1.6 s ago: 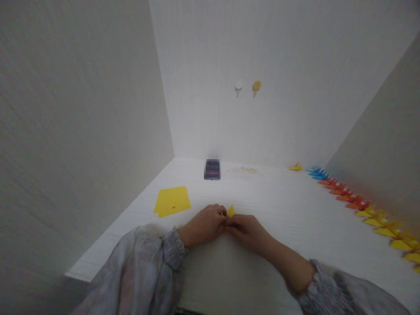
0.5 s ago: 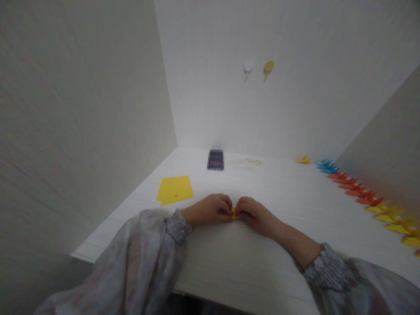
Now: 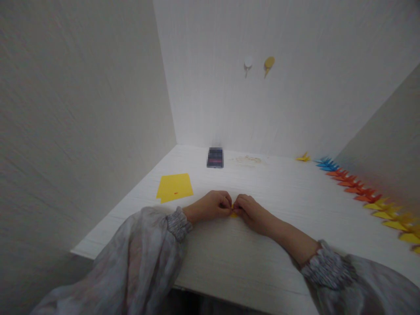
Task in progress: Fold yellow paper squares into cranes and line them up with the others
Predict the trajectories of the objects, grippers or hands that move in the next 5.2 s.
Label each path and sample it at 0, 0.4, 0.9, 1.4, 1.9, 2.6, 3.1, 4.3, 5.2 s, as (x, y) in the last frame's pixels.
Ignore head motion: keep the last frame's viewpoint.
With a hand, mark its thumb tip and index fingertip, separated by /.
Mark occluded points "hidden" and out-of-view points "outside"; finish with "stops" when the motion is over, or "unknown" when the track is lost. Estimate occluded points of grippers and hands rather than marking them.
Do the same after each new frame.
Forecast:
left hand: (231, 212)/(230, 217) (231, 214)/(231, 218) (231, 210)/(230, 213) (229, 211)/(231, 210) (229, 211)/(231, 209) (233, 215)/(232, 209) (228, 214)/(231, 207) (230, 212)/(232, 209) (234, 216)/(235, 214)
right hand: (236, 210)/(236, 213) (239, 209)/(237, 214) (237, 208)/(236, 212) (237, 208)/(235, 212) (237, 209)/(237, 212) (236, 212)/(234, 209) (239, 212)/(239, 213) (238, 217)/(237, 212) (236, 221)/(236, 218)

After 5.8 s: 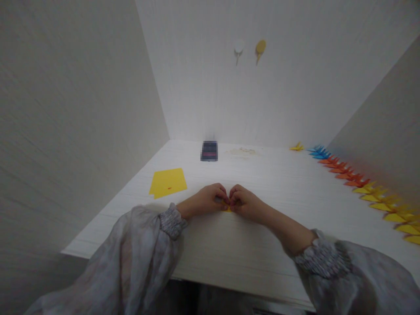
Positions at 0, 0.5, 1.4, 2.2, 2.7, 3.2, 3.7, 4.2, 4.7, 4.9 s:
partly folded yellow paper crane: (228, 209) (228, 207) (228, 206) (229, 206) (227, 206) (229, 206) (226, 205) (225, 200) (227, 203) (230, 202)
left hand: (228, 209)/(231, 205) (225, 207)/(228, 207) (229, 208)/(228, 206) (227, 208)/(227, 206) (226, 208)/(225, 205) (224, 208)/(226, 204) (227, 212)/(228, 206) (226, 208)/(222, 197) (228, 210)/(227, 189) (230, 206)/(227, 197)
right hand: (232, 209)/(233, 209) (233, 206)/(233, 207) (231, 206)/(233, 207) (238, 204)/(231, 203) (228, 206)/(228, 200) (236, 204)/(230, 200) (232, 205)/(229, 204) (232, 204)/(225, 197) (225, 211)/(226, 196) (229, 208)/(228, 202)

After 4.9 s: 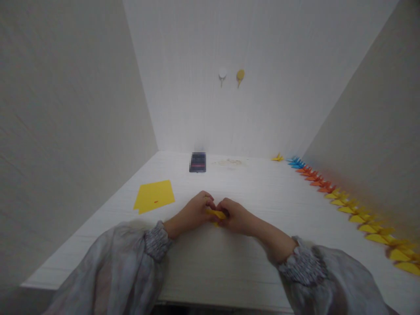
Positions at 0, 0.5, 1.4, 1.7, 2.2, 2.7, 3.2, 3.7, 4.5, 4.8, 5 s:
partly folded yellow paper crane: (218, 214) (225, 196) (212, 204) (213, 207) stops
left hand: (218, 219)/(215, 209) (217, 203)/(218, 200) (205, 207)/(206, 208) (206, 213)/(209, 213) (213, 216)/(213, 215) (211, 211)/(212, 214) (209, 208)/(209, 212) (209, 212)/(210, 208) stops
right hand: (217, 221)/(217, 214) (219, 204)/(220, 196) (219, 207)/(216, 206) (218, 210)/(216, 214) (217, 214)/(215, 217) (218, 210)/(217, 213) (218, 208)/(217, 211) (221, 210)/(218, 209) (216, 213)/(216, 208) (223, 212)/(218, 207) (223, 212)/(214, 204)

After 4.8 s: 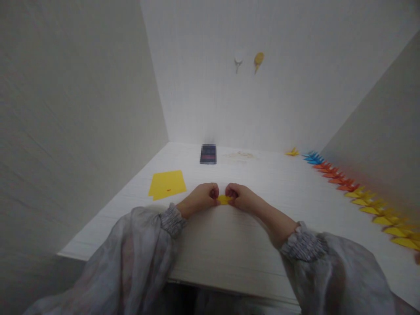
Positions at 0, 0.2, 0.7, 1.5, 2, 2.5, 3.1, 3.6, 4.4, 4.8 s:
right hand: (233, 203)/(227, 198) (233, 203)/(224, 195) (219, 212)/(222, 214) (224, 206)/(223, 206) (224, 201)/(224, 203) (225, 199)/(226, 202) (224, 200)/(226, 202) (227, 201)/(226, 198) (227, 202)/(225, 198) (231, 203)/(225, 197)

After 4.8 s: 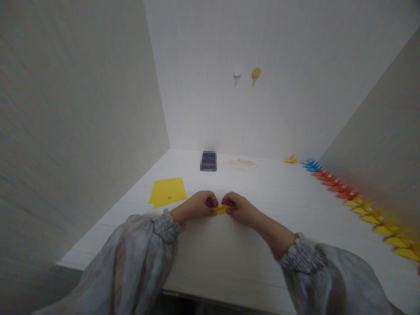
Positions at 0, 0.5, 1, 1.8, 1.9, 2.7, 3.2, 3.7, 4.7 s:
partly folded yellow paper crane: (222, 209) (223, 202) (223, 195) (223, 189) (223, 189) (226, 189) (225, 191) (225, 190) (226, 188)
left hand: (216, 215)/(216, 206) (227, 200)/(226, 202) (224, 192)/(222, 191) (225, 192)/(223, 193) (226, 193)/(225, 193) (227, 194)/(225, 191) (225, 195)/(223, 193) (224, 194)/(224, 193) (224, 191)/(224, 190)
right hand: (230, 211)/(223, 205) (229, 201)/(229, 192) (228, 194)/(228, 193) (226, 194)/(227, 197) (227, 194)/(228, 196) (230, 192)/(229, 194) (229, 194)/(229, 198) (227, 196)/(227, 198) (229, 192)/(227, 191)

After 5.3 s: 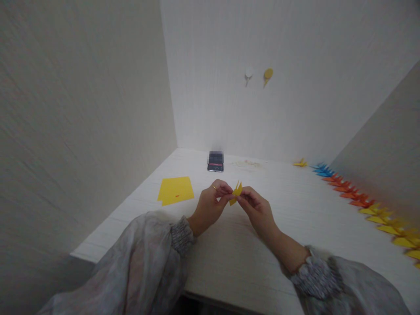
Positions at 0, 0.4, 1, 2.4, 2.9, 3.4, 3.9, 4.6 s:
partly folded yellow paper crane: (236, 193) (236, 194) (235, 196) (235, 202) (234, 205) (232, 204) stops
left hand: (234, 196)/(230, 191) (233, 196)/(230, 192) (234, 197)/(230, 196) (238, 201)/(235, 200) (236, 200)/(233, 201) (233, 199)/(234, 202) (234, 201)/(235, 202) (232, 198)/(228, 193)
right hand: (239, 197)/(237, 195) (238, 199)/(236, 196) (237, 200)/(235, 196) (237, 198)/(237, 199) (235, 199)/(238, 201) (236, 206)/(234, 202) (236, 217)/(233, 206) (236, 211)/(233, 205)

